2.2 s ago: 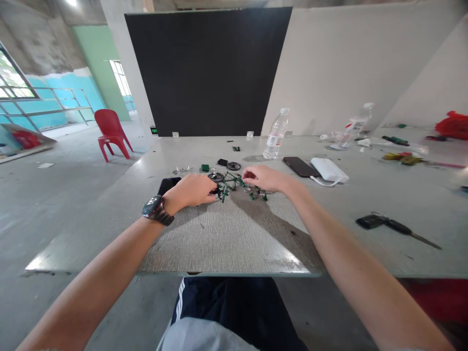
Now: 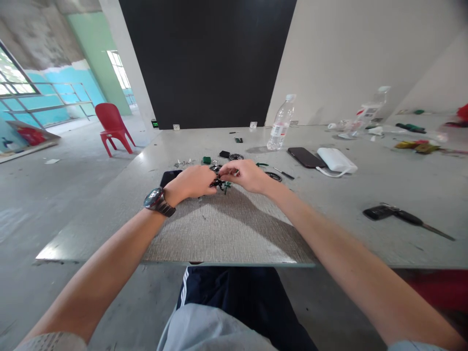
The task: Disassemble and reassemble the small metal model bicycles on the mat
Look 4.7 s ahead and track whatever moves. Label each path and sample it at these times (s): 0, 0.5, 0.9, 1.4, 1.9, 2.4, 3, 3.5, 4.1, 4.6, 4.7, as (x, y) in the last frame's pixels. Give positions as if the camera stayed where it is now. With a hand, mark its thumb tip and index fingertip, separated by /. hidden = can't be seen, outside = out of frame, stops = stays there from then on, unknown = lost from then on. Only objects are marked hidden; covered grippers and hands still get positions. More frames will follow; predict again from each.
black model bicycle: (216, 181) (213, 183) (210, 184) (207, 186) (211, 179) (212, 179) (208, 182) (207, 182) (202, 186) stops
left hand: (214, 186)/(207, 188) (215, 186)/(206, 187) (216, 186)/(208, 188) (217, 180)/(220, 167) (222, 165)/(224, 152) (223, 165)/(222, 154) (219, 171)/(223, 164) (215, 173)/(221, 168) stops
right hand: (220, 178)/(219, 179) (217, 189)/(217, 176) (219, 186)/(219, 176) (222, 181)/(223, 174) (226, 165)/(225, 160) (228, 165)/(223, 160) (230, 168)/(226, 163) (215, 182)/(216, 171) (216, 183)/(215, 177) stops

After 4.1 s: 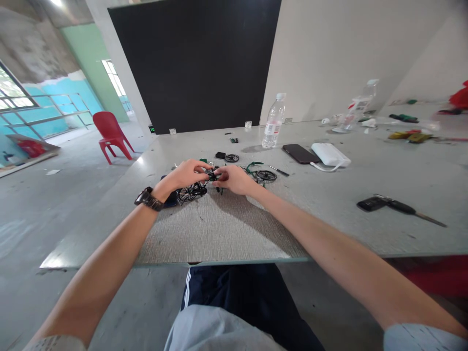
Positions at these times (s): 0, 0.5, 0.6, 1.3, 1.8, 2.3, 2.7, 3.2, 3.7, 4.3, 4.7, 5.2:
small black screwdriver: (282, 173) (282, 173) (282, 173) (280, 171) (266, 163) hidden hidden hidden hidden hidden hidden hidden
right hand: (212, 184)/(212, 178) (212, 185)/(212, 177) (212, 185)/(212, 177) (271, 169)/(273, 169) (264, 164)/(263, 167) (261, 180)/(260, 181) (254, 180)/(249, 181) (243, 176)/(239, 178) (239, 176)/(234, 179) (247, 163)/(241, 166) (243, 166)/(236, 168) (242, 164)/(237, 167)

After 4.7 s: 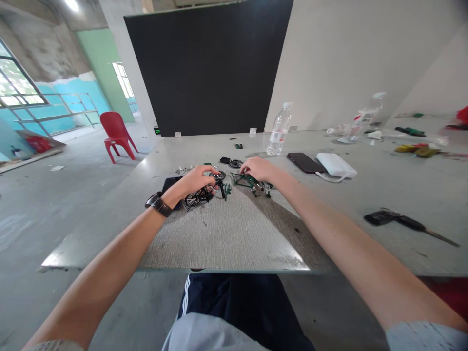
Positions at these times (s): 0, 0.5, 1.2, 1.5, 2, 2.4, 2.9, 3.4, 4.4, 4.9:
black model bicycle: (203, 193) (204, 193) (203, 193) (203, 193) (203, 193) (201, 190) (203, 187) (206, 185) (212, 174) (212, 172)
left hand: (215, 182)/(221, 176) (215, 182)/(220, 176) (214, 183)/(221, 176) (215, 182)/(221, 177) (216, 183)/(221, 177) (212, 178)/(216, 173) (210, 172)/(215, 166) (211, 173)/(216, 166) (211, 170)/(216, 162) (210, 169)/(214, 161)
right hand: (247, 172)/(240, 174) (247, 171)/(241, 173) (248, 172)/(241, 174) (247, 173)/(241, 175) (246, 171)/(241, 174) (229, 169)/(224, 172) (218, 172)/(214, 172) (219, 171)/(214, 172) (211, 171)/(215, 175) unknown

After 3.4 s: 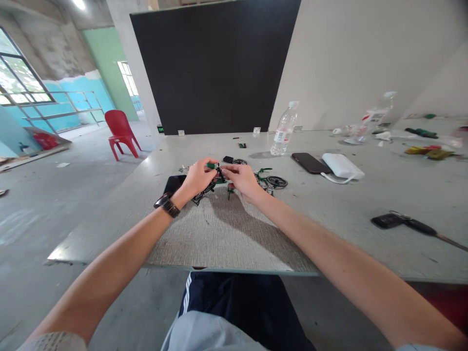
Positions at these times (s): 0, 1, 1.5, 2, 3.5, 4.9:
black model bicycle: (209, 184) (216, 172) (216, 171) (216, 170) (210, 184) (209, 183)
left hand: (215, 172)/(219, 165) (214, 169)/(219, 161) (214, 168)/(218, 159) (214, 168)/(218, 159) (218, 170)/(222, 169) (221, 164)/(220, 166)

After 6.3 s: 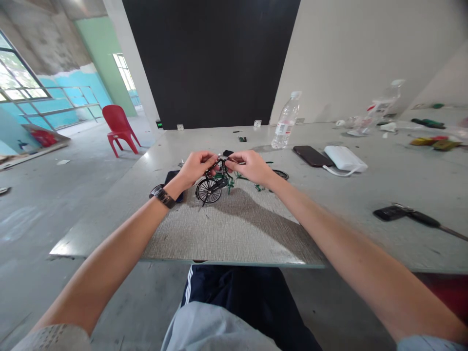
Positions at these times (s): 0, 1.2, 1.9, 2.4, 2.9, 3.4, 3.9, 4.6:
left hand: (220, 157)/(219, 163) (223, 164)/(225, 154) (224, 165)/(225, 155) (224, 165)/(228, 153) (218, 165)/(222, 153) (218, 164)/(222, 154) unknown
right hand: (222, 162)/(228, 171) (227, 158)/(239, 168) (228, 160)/(238, 168) (230, 160)/(232, 164) (226, 161)/(225, 163) (225, 161)/(222, 161) (225, 163)/(226, 167) (221, 167)/(220, 177)

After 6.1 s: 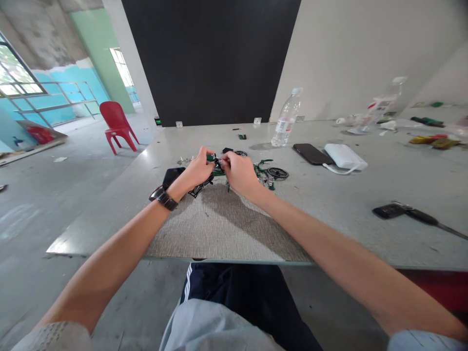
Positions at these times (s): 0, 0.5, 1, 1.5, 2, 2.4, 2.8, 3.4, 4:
left hand: (213, 163)/(214, 156) (212, 167)/(214, 161) (213, 167)/(216, 162) (212, 167)/(215, 161) (212, 167)/(215, 161) (212, 167)/(216, 163) (211, 168)/(215, 163) (213, 170)/(214, 163) (215, 176)/(221, 171)
right hand: (225, 161)/(221, 165) (223, 165)/(218, 167) (224, 166)/(221, 173) (229, 168)/(221, 163) (233, 170)/(220, 161) (230, 167)/(218, 161) (228, 168)/(218, 161) (231, 157)/(229, 158) (223, 155)/(233, 146)

